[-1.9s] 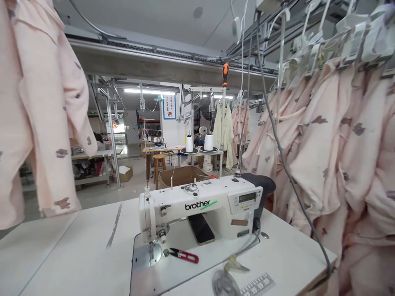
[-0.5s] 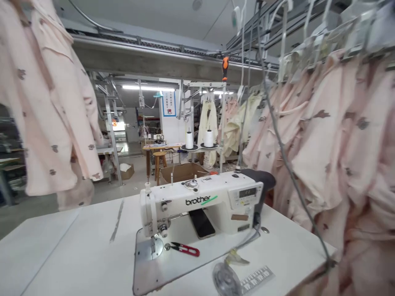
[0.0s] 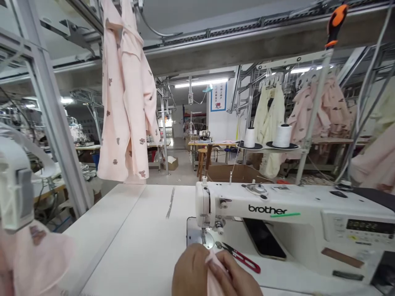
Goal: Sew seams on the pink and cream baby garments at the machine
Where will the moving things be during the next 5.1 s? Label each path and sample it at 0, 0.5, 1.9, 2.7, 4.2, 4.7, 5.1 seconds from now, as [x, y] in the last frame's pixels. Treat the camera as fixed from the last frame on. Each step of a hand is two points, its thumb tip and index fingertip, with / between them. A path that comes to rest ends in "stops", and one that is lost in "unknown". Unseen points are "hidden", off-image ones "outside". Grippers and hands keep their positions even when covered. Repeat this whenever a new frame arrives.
pink baby garment: [215, 278] [206, 289] outside outside outside stops
left hand: [202, 262]/[208, 256] [206, 271]/[205, 271] [200, 236]/[202, 239] [199, 236]/[200, 238] [199, 233]/[202, 235] stops

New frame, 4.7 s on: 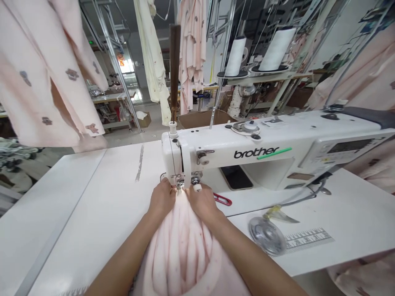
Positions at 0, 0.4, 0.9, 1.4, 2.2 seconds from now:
pink baby garment: [183, 248] [183, 247] [184, 242] [186, 243] [184, 236]

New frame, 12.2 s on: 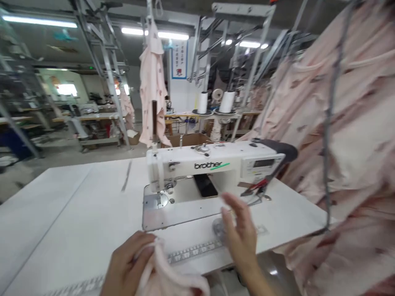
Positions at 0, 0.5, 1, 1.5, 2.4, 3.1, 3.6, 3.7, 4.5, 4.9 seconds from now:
pink baby garment: [167, 278] outside [151, 291] [145, 284] [161, 256] [160, 240] [160, 237] [160, 241] [161, 255] [161, 254]
left hand: [154, 245]/[159, 245] [149, 253]/[155, 256] [137, 257]/[145, 256] [143, 240]/[151, 236] [156, 200]/[158, 204] [154, 199]/[155, 202] [154, 199]/[156, 201] [154, 199]/[156, 200] [154, 198]/[155, 198] [153, 197]/[156, 197]
right hand: [226, 206]/[226, 194] [155, 246]/[157, 258] [148, 245]/[153, 258] [154, 239]/[148, 253] [168, 201]/[167, 203] [169, 199]/[169, 202] unknown

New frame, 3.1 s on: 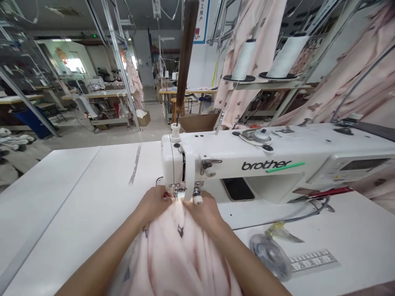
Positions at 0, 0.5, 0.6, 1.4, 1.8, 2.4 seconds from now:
pink baby garment: [179, 255] [179, 250] [178, 256] [180, 271] [180, 270] [180, 262]
left hand: [170, 198]/[171, 202] [169, 198]/[171, 199] [169, 197]/[171, 199] [168, 195]/[169, 195] stops

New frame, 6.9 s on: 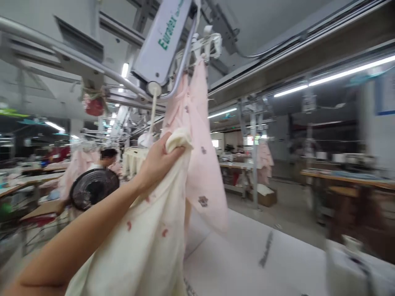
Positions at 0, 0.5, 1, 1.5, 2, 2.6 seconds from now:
cream baby garment: [148, 230] [278, 280] outside outside outside outside
left hand: [185, 147]/[182, 144] [283, 204]/[270, 204] outside outside outside outside

